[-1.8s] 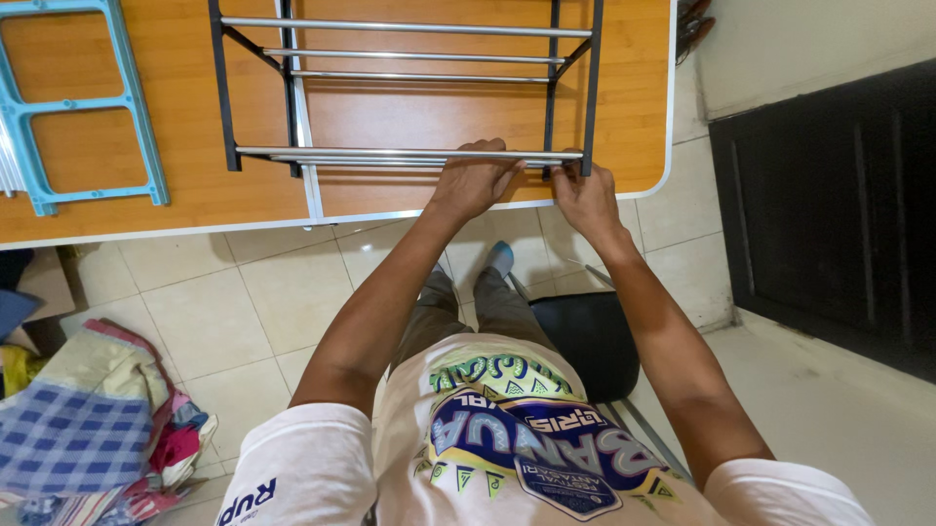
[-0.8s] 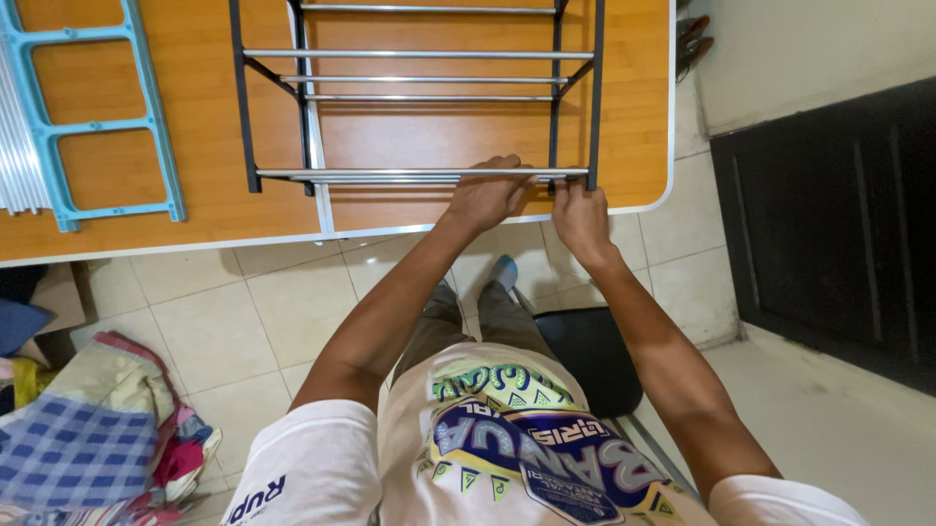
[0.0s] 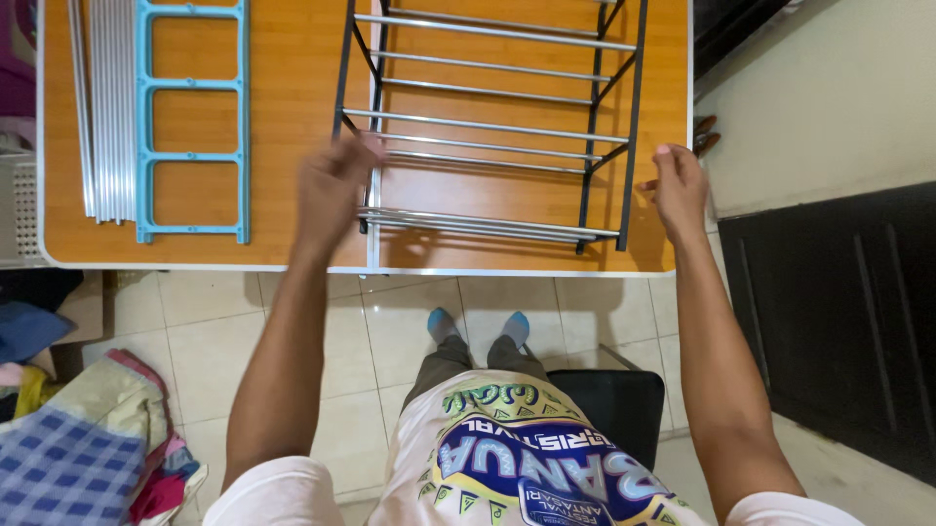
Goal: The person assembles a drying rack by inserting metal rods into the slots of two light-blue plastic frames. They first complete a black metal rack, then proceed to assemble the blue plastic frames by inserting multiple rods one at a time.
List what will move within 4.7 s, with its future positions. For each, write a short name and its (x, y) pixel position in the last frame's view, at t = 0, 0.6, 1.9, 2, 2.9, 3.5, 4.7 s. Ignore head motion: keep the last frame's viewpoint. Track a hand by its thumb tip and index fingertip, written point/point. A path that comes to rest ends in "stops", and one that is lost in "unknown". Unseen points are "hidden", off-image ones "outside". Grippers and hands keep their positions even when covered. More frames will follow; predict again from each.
black metal rack: (487, 105) (495, 82) (548, 80) (549, 80) (535, 140) stops
left hand: (376, 157)/(382, 150) (350, 122)/(350, 104) (393, 133)/(387, 110) (394, 133)/(389, 110) (352, 193)/(320, 165) (384, 246)/(362, 212) (234, 200)/(186, 185)
right hand: (663, 150)/(659, 150) (642, 131)/(637, 121) (687, 122)/(676, 111) (688, 122)/(676, 111) (682, 164)/(696, 137) (498, 205)/(512, 162) (321, 151)/(340, 121)

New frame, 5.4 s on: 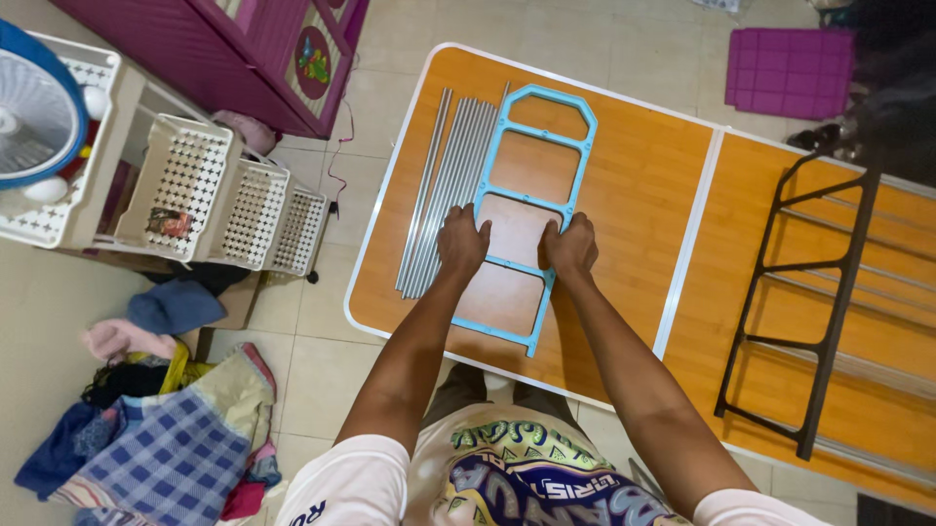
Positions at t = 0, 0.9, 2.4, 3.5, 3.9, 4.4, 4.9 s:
light-blue plastic frame: (524, 215) (619, 240) (686, 267) (686, 277) stops
left hand: (487, 226)/(470, 211) (565, 236)/(560, 212) (636, 264)/(628, 241) (550, 237)/(532, 208) (495, 239)/(478, 213) stops
right hand: (552, 224)/(570, 226) (649, 254)/(662, 238) (715, 278)/(730, 268) (679, 250)/(707, 236) (582, 244)/(604, 230) (576, 256)/(593, 237) (582, 248)/(607, 232)

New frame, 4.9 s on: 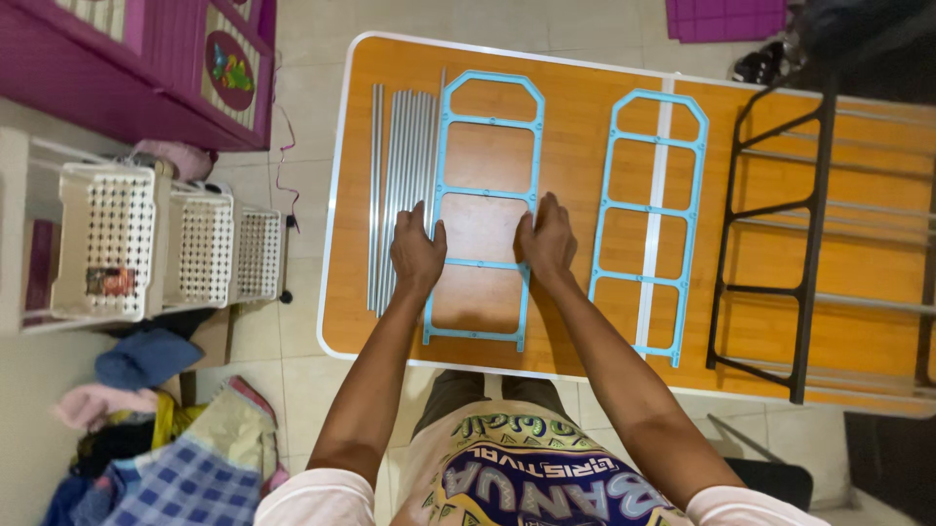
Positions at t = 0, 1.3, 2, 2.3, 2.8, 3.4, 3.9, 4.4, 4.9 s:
light-blue plastic frame: (484, 209) (473, 208) (473, 208) (473, 208) (473, 208) (473, 208) (460, 217) (468, 223) (467, 224)
silver metal rod: (373, 197) (342, 186) (343, 189) (359, 182) (480, 221) (566, 234) (601, 214) (628, 198) (636, 182)
left hand: (439, 225)/(419, 204) (351, 265)/(346, 267) (348, 267)/(344, 266) (338, 263)/(337, 260) (445, 227)/(424, 238) (521, 220)/(492, 227) (432, 175)/(414, 166) stops
right hand: (528, 214)/(550, 192) (357, 166)/(350, 165) (358, 163)/(350, 155) (376, 171)/(378, 160) (518, 222)/(521, 214) (560, 238)/(563, 236) (592, 219)/(596, 215) (616, 199)/(619, 201) (624, 185)/(626, 183)

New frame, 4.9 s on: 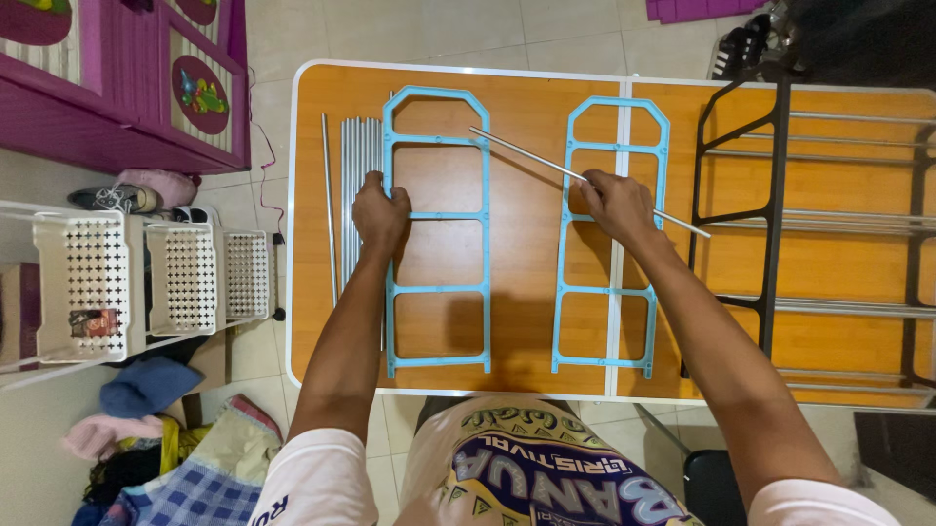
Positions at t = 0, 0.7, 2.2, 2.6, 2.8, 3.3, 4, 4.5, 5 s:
light-blue plastic frame: (437, 229) (403, 234) (424, 250) (415, 250) (417, 250) (428, 256) (422, 259) (420, 264) (409, 261)
silver metal rod: (589, 181) (581, 168) (575, 164) (574, 164) (574, 166) (574, 172) (565, 173) (563, 172) (549, 175)
left hand: (395, 191)/(379, 178) (354, 180)/(343, 163) (420, 182)/(419, 153) (375, 161)/(418, 154) (386, 160)/(428, 158) (395, 153)/(432, 161) (398, 156)/(431, 165) (400, 158)/(429, 167) (409, 156)/(419, 168)
right hand: (580, 183)/(584, 181) (567, 169)/(571, 167) (558, 167)/(562, 168) (557, 169)/(561, 168) (556, 170)/(560, 168) (559, 177)/(560, 180) (551, 180)/(554, 181) (545, 178)/(552, 179) (537, 181)/(541, 179)

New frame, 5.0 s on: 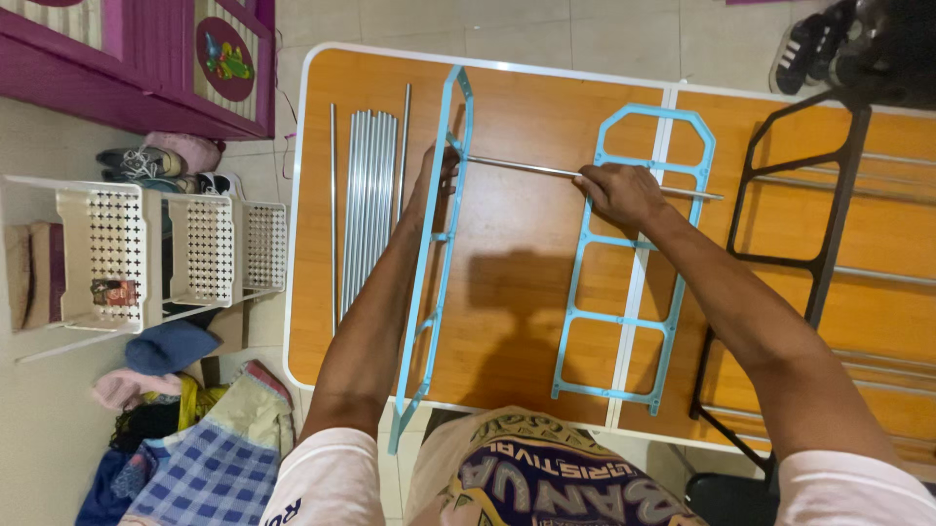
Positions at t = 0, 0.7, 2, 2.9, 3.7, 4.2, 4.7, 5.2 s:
light-blue plastic frame: (633, 256) (633, 256) (685, 232) (700, 211) (824, 211) (851, 225) (850, 219) (852, 213)
light-blue plastic frame: (436, 251) (431, 250) (433, 216) stops
silver metal rod: (592, 178) (584, 173) (630, 158) (590, 153) (608, 146) (593, 149) (578, 147) (573, 149)
left hand: (444, 144)/(454, 156) (414, 145)/(439, 145) (601, 140)/(593, 98) (677, 168)/(673, 164) (709, 153)/(688, 160) (694, 156)/(675, 159) (669, 153)/(668, 155) (667, 155)/(665, 157)
right hand: (578, 180)/(582, 178) (568, 181)/(573, 172) (681, 207)/(691, 211) (685, 206)/(692, 212) (770, 197)/(776, 192) (772, 213)/(793, 196) (779, 208)/(793, 190) (775, 204)/(772, 185)

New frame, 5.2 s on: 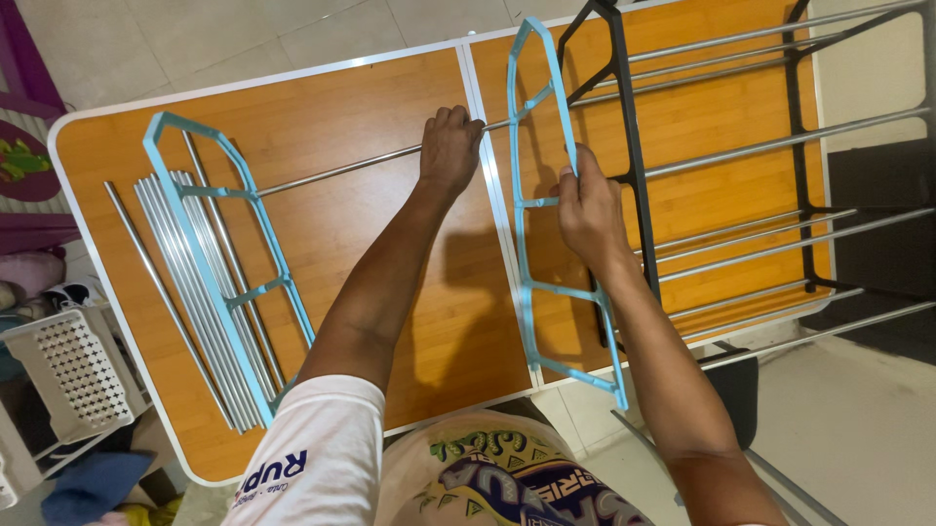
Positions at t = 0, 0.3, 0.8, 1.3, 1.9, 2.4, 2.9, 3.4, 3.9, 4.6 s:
light-blue plastic frame: (559, 216) (562, 216) (557, 221) (559, 220) (560, 222) (558, 223) (557, 228) (555, 232) (559, 224) (556, 251)
light-blue plastic frame: (246, 289) (246, 289) (246, 289) (246, 289) (246, 289) (246, 289) (246, 289) (246, 289) (246, 289) (265, 324)
silver metal rod: (386, 158) (384, 160) (387, 163) (388, 164) (387, 164) (386, 165) (382, 164) (380, 166) (379, 181) (379, 181)
left hand: (480, 132)/(481, 134) (479, 136)/(479, 134) (481, 139)/(482, 136) (479, 139)/(481, 138) (479, 140)/(481, 140) (480, 143)/(483, 138) (479, 145)/(484, 140) (484, 144)/(485, 141) (451, 131)/(431, 97) (265, 349)/(222, 331)
right hand: (568, 168)/(563, 147) (561, 180)/(561, 146) (554, 135)/(548, 124) (563, 120)/(542, 104) (547, 118)/(525, 116) (515, 143)/(517, 147) (519, 145)/(517, 143) (519, 151)/(518, 155) (564, 121)/(546, 137) (566, 241)/(573, 223)

